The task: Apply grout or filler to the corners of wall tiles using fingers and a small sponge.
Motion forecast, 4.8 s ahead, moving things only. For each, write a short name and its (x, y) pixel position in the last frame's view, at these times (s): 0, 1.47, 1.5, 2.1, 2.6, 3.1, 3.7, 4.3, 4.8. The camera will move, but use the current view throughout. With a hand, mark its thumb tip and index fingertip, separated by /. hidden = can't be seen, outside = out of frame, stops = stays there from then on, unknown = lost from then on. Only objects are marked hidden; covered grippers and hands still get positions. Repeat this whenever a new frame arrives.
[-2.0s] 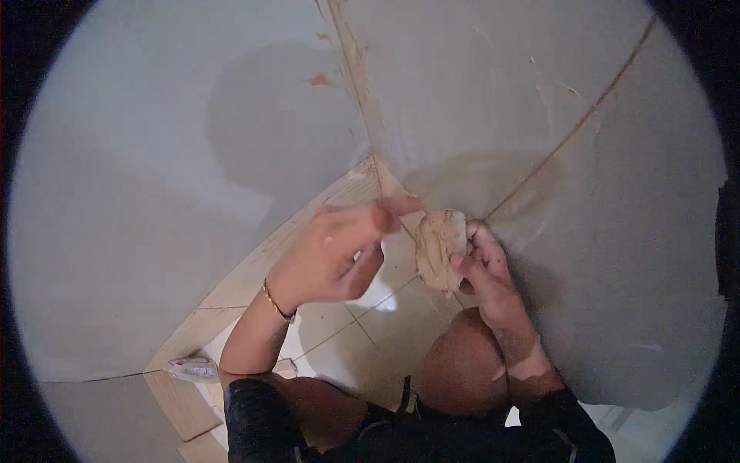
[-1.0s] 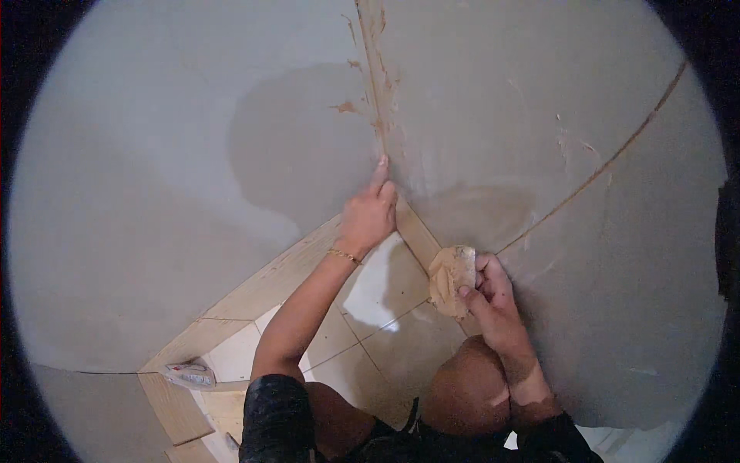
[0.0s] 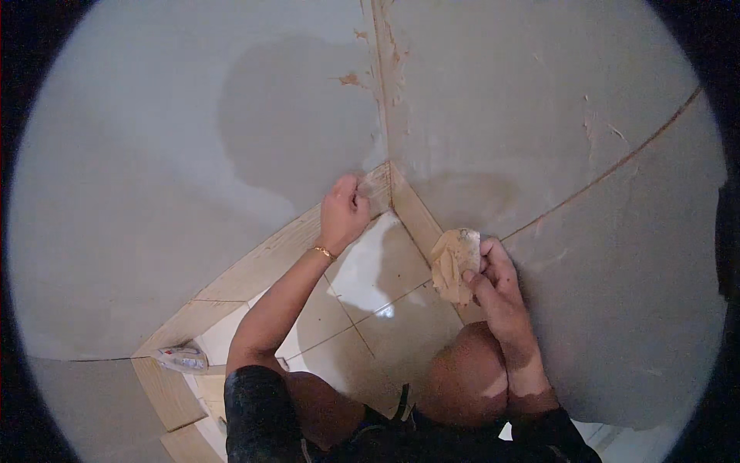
left hand: (358, 196)/(361, 186) (349, 35)/outside (348, 13)/outside (365, 2)/outside (359, 17)/outside (391, 78)/(401, 12) (358, 72)/(372, 1) (321, 31)/outside (347, 103)/(378, 45)

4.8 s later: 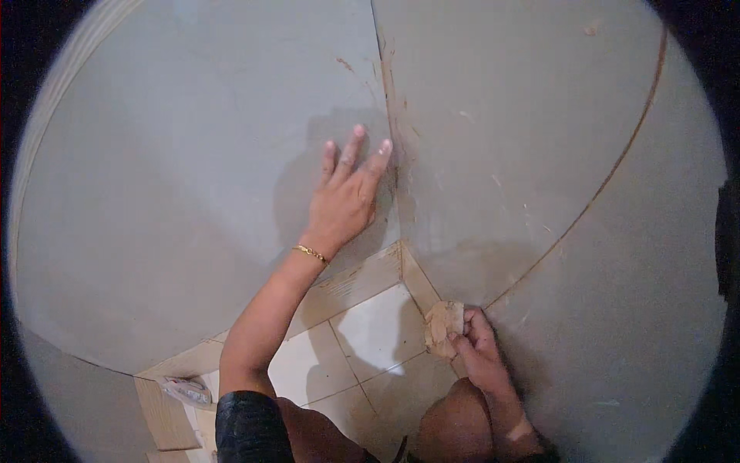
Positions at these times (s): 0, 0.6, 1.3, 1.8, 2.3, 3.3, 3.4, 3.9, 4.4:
left hand: (360, 190)/(385, 142) (372, 210)/(372, 161) (385, 182)/(377, 128) (377, 147)/(378, 86) (373, 128)/(384, 69) (391, 201)/(391, 158) (396, 192)/(399, 148) (382, 164)/(382, 110) (379, 187)/(387, 143)

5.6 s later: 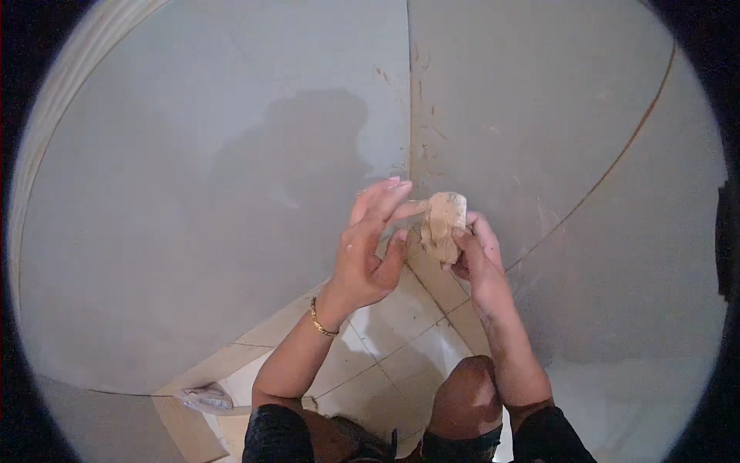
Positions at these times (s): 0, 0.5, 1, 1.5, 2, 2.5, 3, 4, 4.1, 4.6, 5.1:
small white spreader pad covered in tan grout: (444, 226) (439, 218) (445, 224) (437, 245) (428, 249) (426, 276) (395, 336) (380, 335) (382, 329) (388, 321) (437, 277)
left hand: (401, 231)/(406, 187) (408, 258)/(397, 204) (419, 244)/(412, 197) (391, 33)/outside (390, 1)/outside (411, 72)/(438, 31) (402, 103)/(419, 57) (399, 95)/(424, 42) (401, 118)/(425, 66) (415, 104)/(427, 58) (394, 192)/(407, 156)
right hand: (459, 230)/(448, 222) (444, 226)/(446, 227) (445, 221)/(439, 224) (448, 247)/(445, 245) (439, 251)/(435, 249) (430, 277)/(432, 275) (398, 335)/(400, 332) (385, 331)/(383, 334) (389, 326)/(387, 330) (394, 322)/(389, 322) (447, 280)/(443, 277)

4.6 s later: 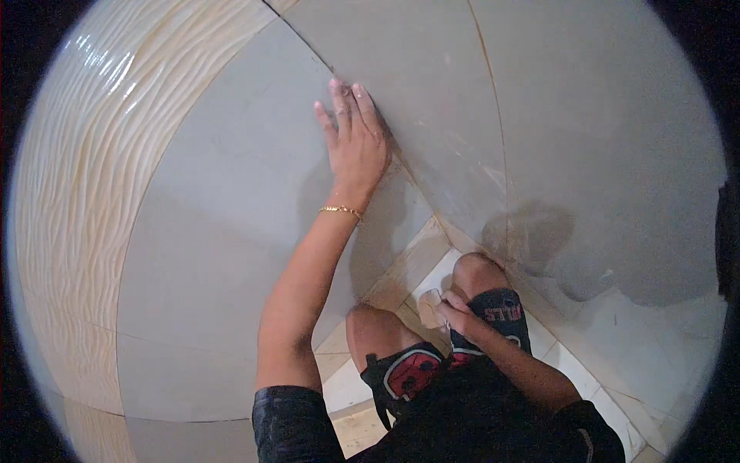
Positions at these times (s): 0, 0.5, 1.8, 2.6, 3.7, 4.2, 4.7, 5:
small white spreader pad covered in tan grout: (431, 309) (445, 262) (427, 232) (447, 245) (445, 273) (457, 267) (461, 233) (463, 238)
left hand: (374, 125)/(361, 86) (368, 209)/(361, 182) (385, 244)/(387, 212) (359, 150)/(352, 118) (369, 138)/(359, 106) (400, 201)/(390, 171) (418, 232)/(397, 189) (428, 234)/(420, 196)
right hand: (435, 309)/(433, 310) (454, 262)/(452, 260) (440, 231)/(434, 230) (460, 244)/(455, 242) (448, 276)/(451, 274) (464, 267)/(463, 264) (477, 233)/(471, 233) (479, 234)/(471, 234)

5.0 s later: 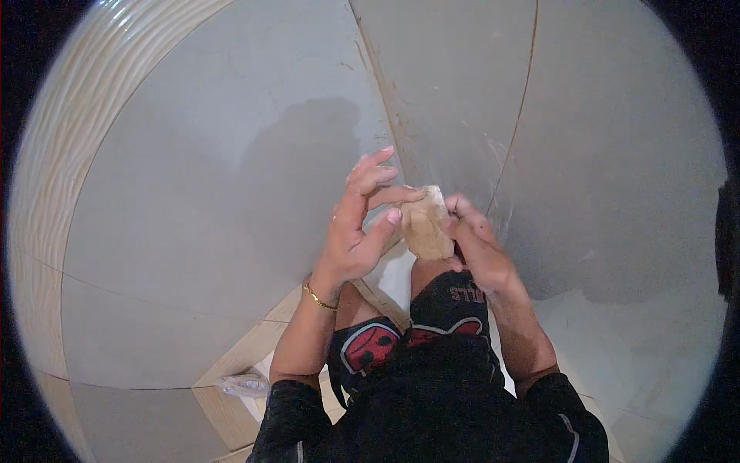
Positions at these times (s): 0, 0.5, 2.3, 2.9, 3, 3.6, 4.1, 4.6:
small white spreader pad covered in tan grout: (425, 221) (421, 195) (386, 253) stops
left hand: (393, 211)/(392, 172) (393, 217)/(380, 186) (349, 66)/(360, 23) (348, 69)/(359, 25) (341, 59)/(350, 15) (351, 76)/(367, 43) (341, 44)/outside (325, 51)/(341, 7)
right hand: (442, 220)/(433, 219) (437, 197)/(428, 194) (393, 252)/(396, 252) stops

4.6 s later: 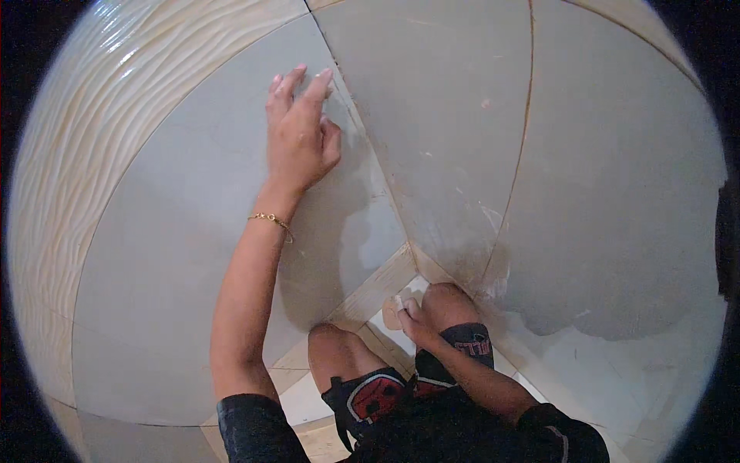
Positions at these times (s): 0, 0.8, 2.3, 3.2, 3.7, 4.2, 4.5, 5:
small white spreader pad covered in tan grout: (393, 313) (401, 268) (382, 281) (398, 273) (401, 305) stops
left hand: (320, 118)/(333, 69) (356, 281)/(315, 248) (363, 300)/(337, 282) (354, 296)/(336, 253) (346, 163)/(325, 111) (349, 130)/(360, 86) (338, 108)/(334, 55) (333, 118)/(321, 65)
right hand: (400, 313)/(401, 311) (417, 264)/(407, 268) (396, 281)/(389, 289) (412, 271)/(406, 275) (404, 300)/(405, 302) (396, 311)/(402, 304) stops

